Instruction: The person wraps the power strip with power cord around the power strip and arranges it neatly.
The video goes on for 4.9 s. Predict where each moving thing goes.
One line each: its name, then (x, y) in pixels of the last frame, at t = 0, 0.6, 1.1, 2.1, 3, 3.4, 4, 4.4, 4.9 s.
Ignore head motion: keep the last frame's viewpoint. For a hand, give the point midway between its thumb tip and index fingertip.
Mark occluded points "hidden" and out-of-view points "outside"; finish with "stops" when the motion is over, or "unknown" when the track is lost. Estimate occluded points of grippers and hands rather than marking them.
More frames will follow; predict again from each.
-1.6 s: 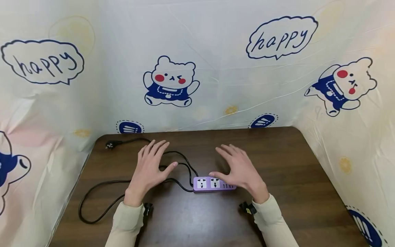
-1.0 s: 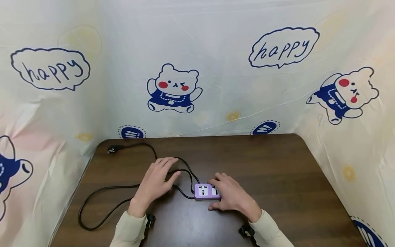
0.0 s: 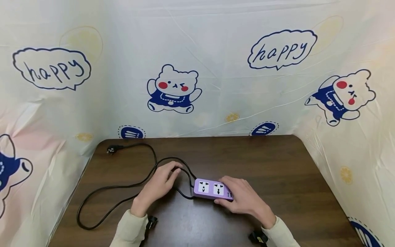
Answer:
purple power strip with black cord: (215, 189) (218, 184) (217, 188) (208, 194) (213, 176) (215, 173) (219, 172) (221, 172) (219, 179)
left hand: (176, 170) (163, 172) (168, 173) (191, 173) (197, 187) (199, 190) (194, 191) (186, 190) (194, 182)
right hand: (210, 194) (213, 190) (212, 194) (204, 198) (207, 182) (210, 179) (213, 178) (216, 179) (214, 184)

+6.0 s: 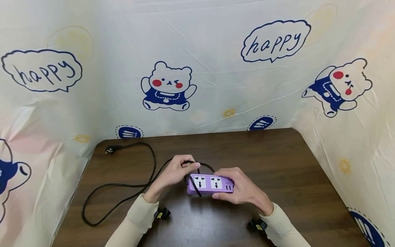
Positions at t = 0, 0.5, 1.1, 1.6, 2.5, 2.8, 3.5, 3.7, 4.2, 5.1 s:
purple power strip with black cord: (211, 184) (211, 182) (212, 179) (213, 173) (212, 173) (213, 169) (218, 161) (221, 159) (224, 159) (212, 168)
left hand: (191, 168) (193, 166) (192, 166) (192, 167) (187, 181) (195, 182) (195, 185) (197, 186) (197, 184) (194, 181)
right hand: (206, 189) (207, 187) (208, 182) (209, 178) (208, 177) (208, 174) (213, 166) (216, 164) (219, 164) (207, 174)

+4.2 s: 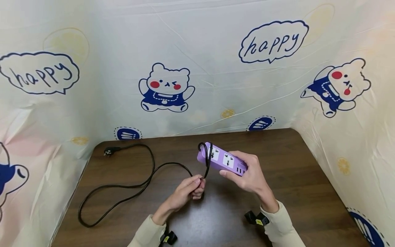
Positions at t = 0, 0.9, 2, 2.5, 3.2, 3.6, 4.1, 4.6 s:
purple power strip with black cord: (223, 160) (211, 169) (204, 184) (199, 189) (200, 182) (200, 179) (203, 176) (205, 167)
left hand: (196, 186) (193, 182) (187, 173) (181, 175) (180, 174) (179, 175) (181, 180) (184, 176)
right hand: (218, 165) (206, 175) (199, 189) (196, 193) (198, 185) (199, 182) (202, 178) (201, 172)

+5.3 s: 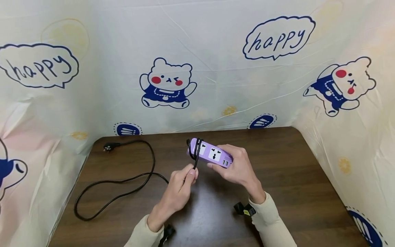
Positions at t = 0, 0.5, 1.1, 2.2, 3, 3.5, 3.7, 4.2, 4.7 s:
purple power strip with black cord: (210, 153) (214, 152) (217, 151) (204, 169) (207, 169) (199, 180) (196, 183) stops
left hand: (189, 176) (192, 177) (190, 178) (179, 175) (177, 170) (180, 164) (177, 164) (173, 164) (176, 168)
right hand: (205, 159) (209, 158) (211, 157) (200, 175) (202, 176) (193, 185) stops

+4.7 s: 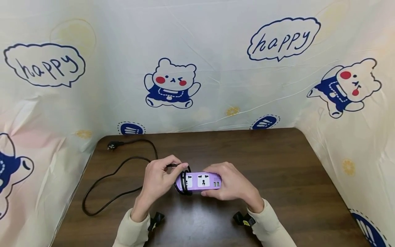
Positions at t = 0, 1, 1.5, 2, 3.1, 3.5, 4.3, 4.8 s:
purple power strip with black cord: (199, 181) (205, 164) (208, 160) (213, 155) (215, 153) (214, 153) (214, 158) (215, 163)
left hand: (179, 168) (184, 171) (185, 172) (186, 175) (194, 178) (195, 175) (190, 175) (186, 176)
right hand: (195, 186) (202, 169) (204, 165) (208, 160) (209, 160) (209, 160) (208, 164) (210, 169)

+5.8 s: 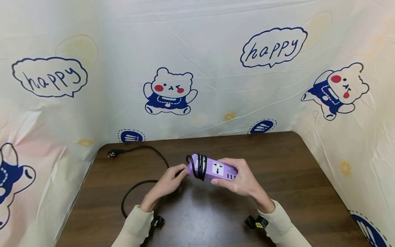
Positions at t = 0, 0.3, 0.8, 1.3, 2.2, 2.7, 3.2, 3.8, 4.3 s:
purple power strip with black cord: (212, 169) (211, 171) (206, 177) (204, 179) (203, 180) (203, 174) (203, 170) (206, 164) (205, 164)
left hand: (182, 174) (180, 169) (184, 162) (184, 156) (187, 158) (187, 160) (187, 164) (186, 171) (187, 179)
right hand: (207, 176) (205, 178) (201, 183) (199, 185) (198, 186) (199, 181) (200, 175) (202, 170) (201, 170)

